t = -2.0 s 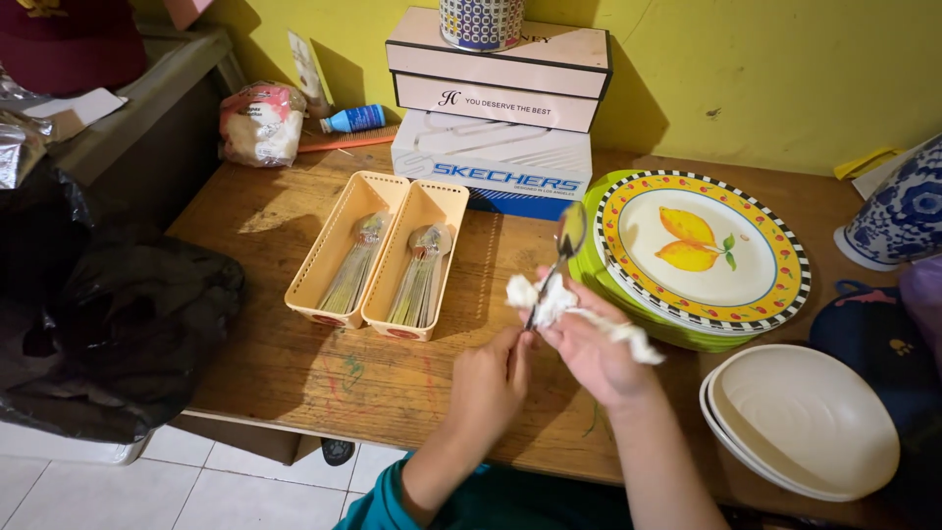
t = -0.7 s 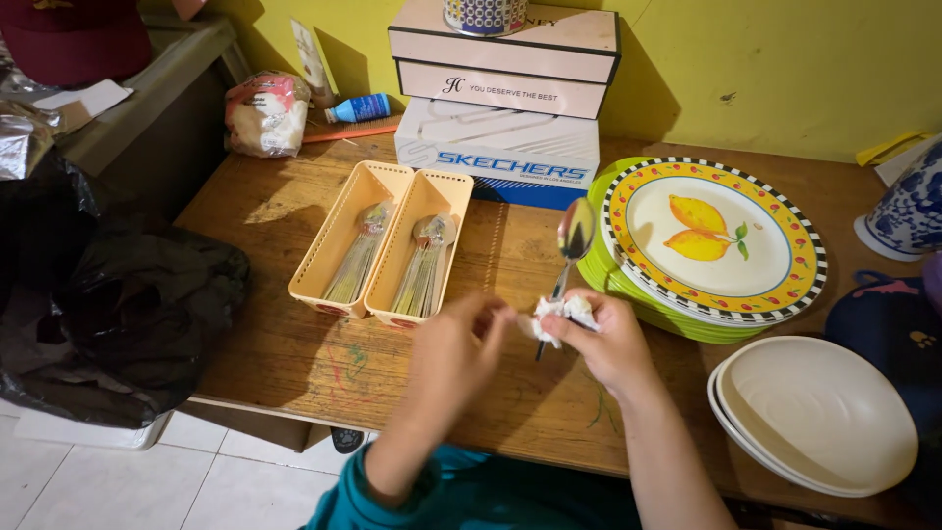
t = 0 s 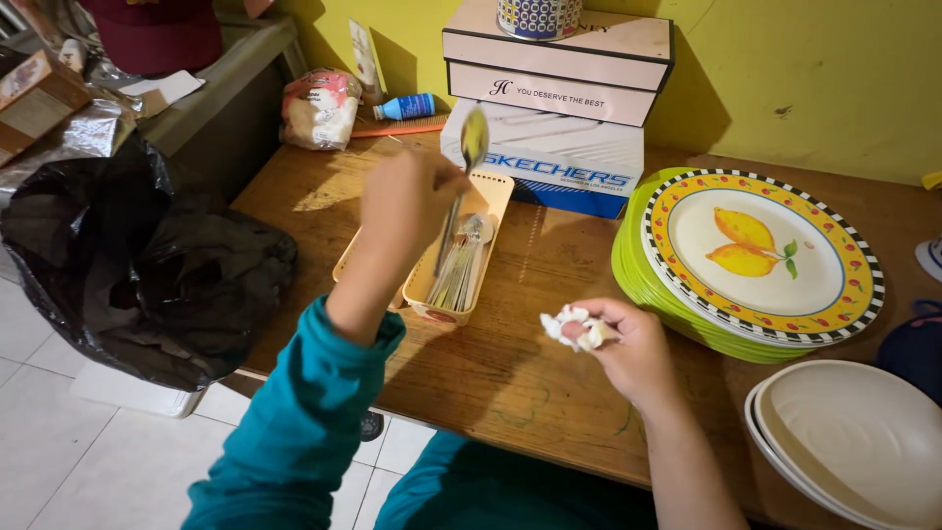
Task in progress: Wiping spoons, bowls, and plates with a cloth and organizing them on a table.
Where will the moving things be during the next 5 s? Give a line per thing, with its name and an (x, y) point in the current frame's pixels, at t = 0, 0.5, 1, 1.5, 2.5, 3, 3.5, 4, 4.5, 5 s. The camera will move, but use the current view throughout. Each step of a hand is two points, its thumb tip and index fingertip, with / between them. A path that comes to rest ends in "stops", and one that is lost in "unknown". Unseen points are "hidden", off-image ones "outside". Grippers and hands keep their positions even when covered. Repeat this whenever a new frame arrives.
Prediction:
metal spoon: (459, 184) (459, 270) hidden hidden hidden hidden hidden hidden hidden hidden
crumpled white wiping cloth: (577, 328) (582, 323) (605, 322) (618, 330) (285, 334) (277, 230) (318, 246) (392, 267) (563, 282) (550, 288)
black plastic bag: (147, 268) (147, 268) (147, 268) (174, 268) (194, 318) (195, 264) (285, 287) (251, 273) outside (53, 28)
left hand: (463, 185)/(459, 182) (484, 244)/(473, 240) (476, 240)/(460, 235) (221, 274)/outside (142, 414)/(207, 351) (175, 268)/(195, 283) (256, 326)/(247, 237) (204, 320)/(208, 265) outside (31, 61)/(4, 59)
right hand: (560, 328)/(569, 311) (567, 328)/(579, 306) (598, 317)/(594, 294) (610, 322)/(585, 300) (298, 330)/(288, 327) (233, 227)/(264, 233) (325, 261)/(323, 245) (352, 281)/(351, 283) (530, 274)/(525, 274) (522, 263)/(527, 248)

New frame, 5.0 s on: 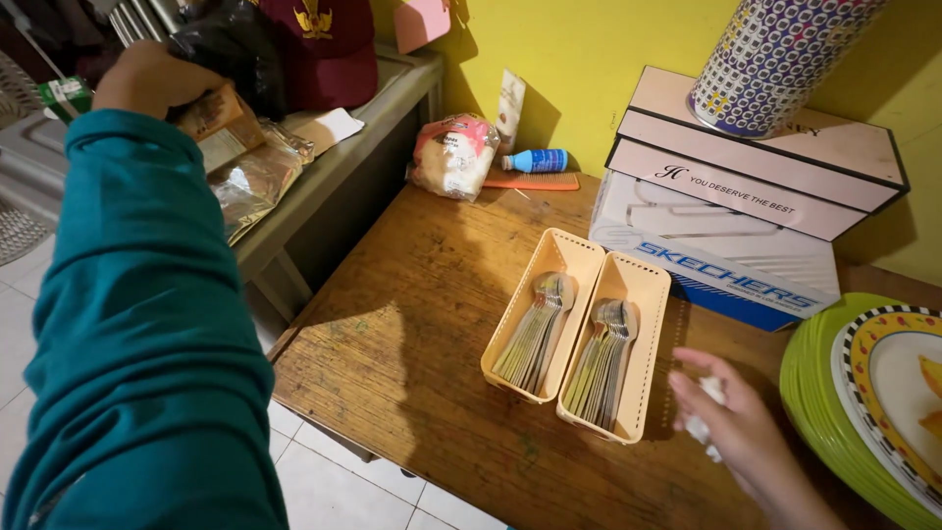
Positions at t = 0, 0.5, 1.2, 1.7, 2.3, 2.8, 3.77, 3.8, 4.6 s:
crumpled white wiping cloth: (705, 412) (636, 388) (497, 318) (472, 298) (613, 357) outside outside outside (812, 367)
black plastic bag: (233, 56) (190, 74) (190, 74) (190, 74) hidden hidden hidden hidden hidden
peach plastic cutlery basket: (543, 314) (543, 314) (407, 260) (395, 250) (549, 325) stops
peach plastic cutlery basket: (615, 344) (600, 341) (466, 281) (441, 266) (415, 251) stops
white oval bowl: outside outside outside outside outside outside outside outside (841, 431)
left hand: (208, 86)/(184, 80) (483, 344)/(477, 310) (346, 309)/(351, 295) (334, 290)/(336, 283) (461, 290)/(445, 290) (895, 408)/(888, 365) outside outside (779, 377)/(792, 324)
right hand: (677, 377)/(674, 353) (611, 361)/(616, 356) (475, 293)/(486, 301) (453, 279)/(461, 280) (593, 353)/(576, 322) outside outside outside (807, 371)/(811, 360)

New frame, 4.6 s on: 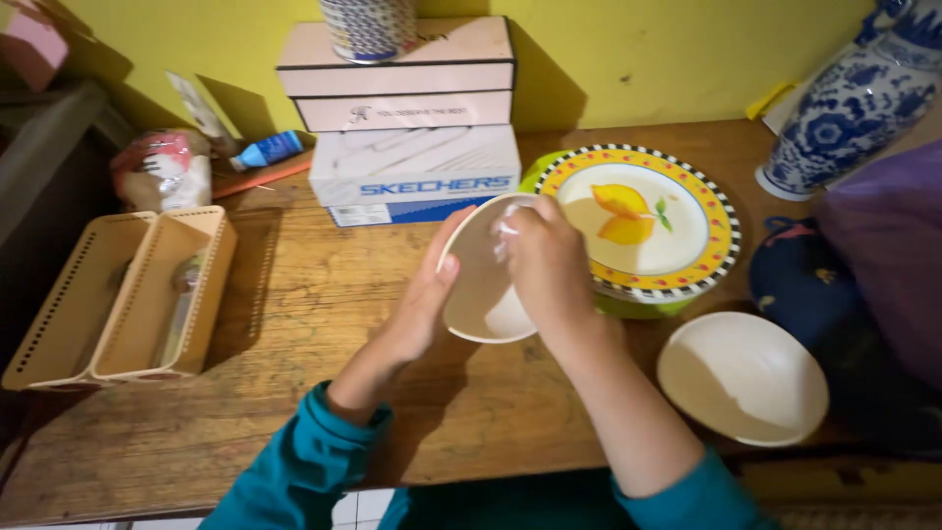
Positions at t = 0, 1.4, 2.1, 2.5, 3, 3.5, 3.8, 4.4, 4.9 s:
crumpled white wiping cloth: (506, 233) (449, 285) (457, 253) (471, 223) (440, 280) (425, 296) (428, 282) (397, 297) hidden
white oval bowl: (493, 269) (442, 249) (443, 256) (447, 259) (453, 265) (446, 247) (421, 235) (426, 237) (382, 264)
left hand: (458, 248)/(474, 203) (404, 240)/(424, 204) (403, 246)/(425, 208) (410, 248)/(433, 214) (410, 248)/(438, 217) (400, 240)/(423, 202) (361, 224)/(391, 194) (371, 223)/(397, 203) (302, 204)/(381, 227)
right hand: (505, 238)/(502, 228) (449, 284)/(436, 283) (466, 262)/(451, 244) (482, 229)/(481, 212) (430, 284)/(426, 283) (423, 288)/(412, 283) (436, 295)/(428, 304) (428, 292)/(389, 292) (443, 300)/(431, 296)

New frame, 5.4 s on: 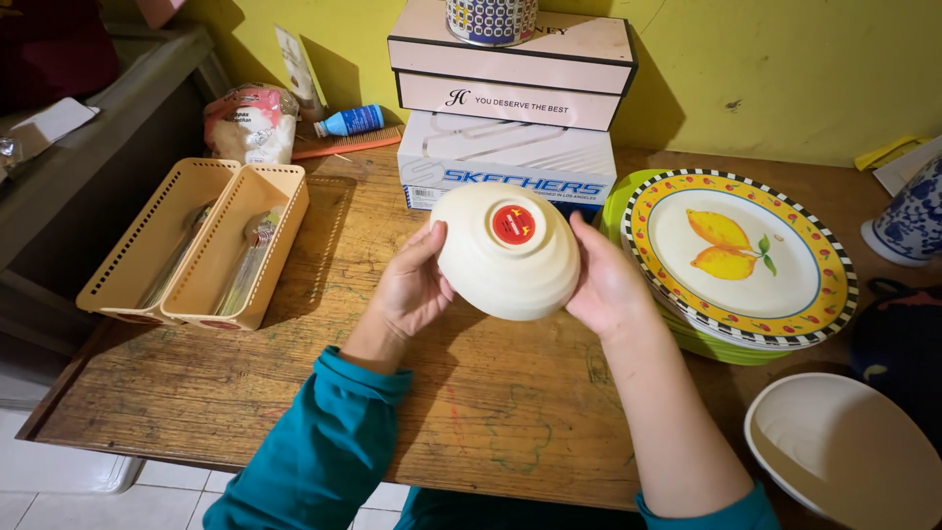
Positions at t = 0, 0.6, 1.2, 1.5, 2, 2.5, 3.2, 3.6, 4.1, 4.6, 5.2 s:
crumpled white wiping cloth: hidden (525, 232) (501, 240) (495, 246) (508, 245) (501, 259) (456, 273) (498, 252) (511, 231) (432, 286) (465, 267)
white oval bowl: (505, 250) (478, 256) (495, 281) (477, 271) (487, 275) (487, 277) (480, 266) (447, 244) (495, 295) (474, 243) (492, 296)
left hand: (437, 226)/(463, 210) (404, 204)/(444, 216) (443, 211)/(458, 246) (413, 208)/(440, 232) (428, 212)/(449, 239) (432, 214)/(452, 239) (424, 225)/(456, 237) (368, 197)/(411, 199) (460, 220)/(482, 248) (392, 215)/(429, 226) (451, 213)/(476, 253)
right hand: (575, 208)/(539, 220) (551, 230)/(543, 221) (501, 252)/(496, 241) (501, 263)/(498, 265) (520, 258)/(518, 260) (504, 271)/(502, 273) (461, 282)/(446, 249) (481, 262)/(490, 203) (468, 305)/(502, 216) (444, 313)/(420, 264) (481, 292)/(483, 227)

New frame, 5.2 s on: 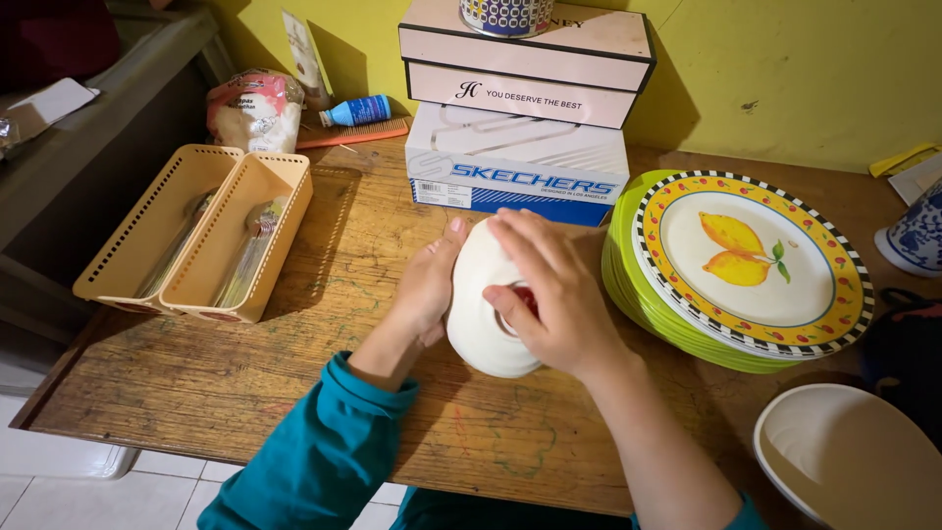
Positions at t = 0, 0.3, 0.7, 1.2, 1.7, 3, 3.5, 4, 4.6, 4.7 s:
crumpled white wiping cloth: (470, 265) (491, 254) (521, 241) (594, 256) (630, 247) (599, 246) (605, 237) outside (941, 469) outside
white oval bowl: (496, 296) (484, 272) (486, 259) (528, 292) (509, 245) (358, 146) stops
white oval bowl: (854, 461) (854, 461) (854, 461) (854, 461) (854, 461) (854, 461) (854, 461) (854, 461) (831, 455) (832, 470)
left hand: (457, 210)/(481, 252) (418, 204)/(451, 233) (434, 209)/(456, 233) (458, 236)/(488, 270) (448, 247)/(451, 217) (324, 168)/(322, 165) (319, 167)/(319, 169) (338, 175)/(305, 177) (597, 308)/(599, 286) (600, 316)/(604, 293)
right hand: (485, 291)/(489, 225) (495, 275)/(482, 240) (528, 244)/(527, 198) (612, 238)/(588, 240) (665, 223)/(625, 246) (618, 214)/(597, 238) (637, 208)/(599, 228) outside (917, 478)/outside (934, 475)/outside

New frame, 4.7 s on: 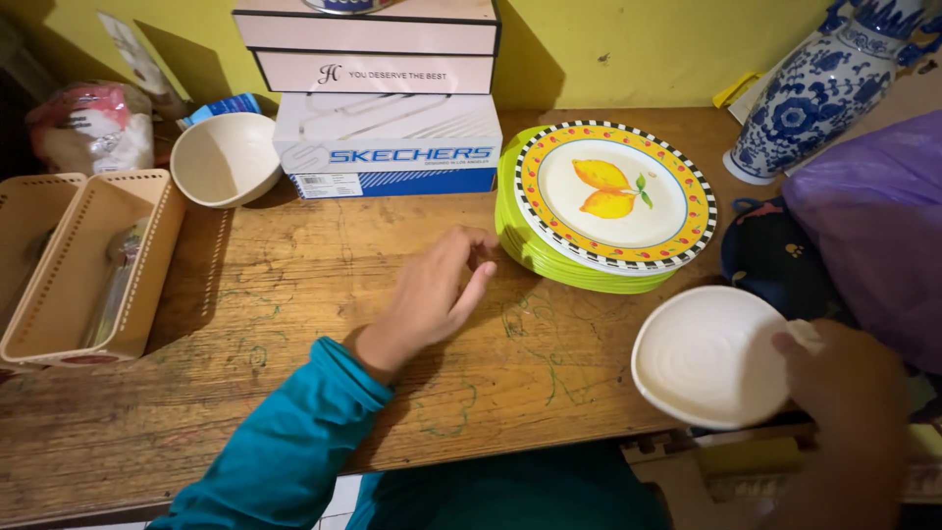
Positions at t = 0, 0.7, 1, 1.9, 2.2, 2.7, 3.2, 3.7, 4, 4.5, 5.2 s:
crumpled white wiping cloth: (802, 336) (466, 142) (433, 109) (380, 227) (387, 216) (389, 231) (401, 225) (414, 200) (417, 227) (406, 195) (413, 229)
white oval bowl: (712, 356) (426, 215) (398, 202) (383, 196) (388, 198) (398, 203) (392, 201) (414, 217) (407, 215) (407, 222) (400, 213)
left hand: (489, 262)/(490, 240) (345, 183)/(428, 189) (313, 181)/(400, 177) (305, 171)/(395, 177) (306, 167)/(403, 178) (320, 171)/(411, 182) (311, 168)/(397, 177) (342, 175)/(412, 190) (333, 172)/(412, 185) (335, 183)/(407, 196) (318, 174)/(399, 191)
right hand: (787, 341)/(805, 342) (457, 151)/(470, 138) (403, 118)/(436, 96) (398, 242)/(378, 231) (427, 228)/(387, 189) (392, 240)/(378, 230) (409, 226)/(402, 231) (420, 197)/(422, 193) (424, 226)/(423, 226) (415, 192)/(417, 186) (422, 230)/(413, 228)

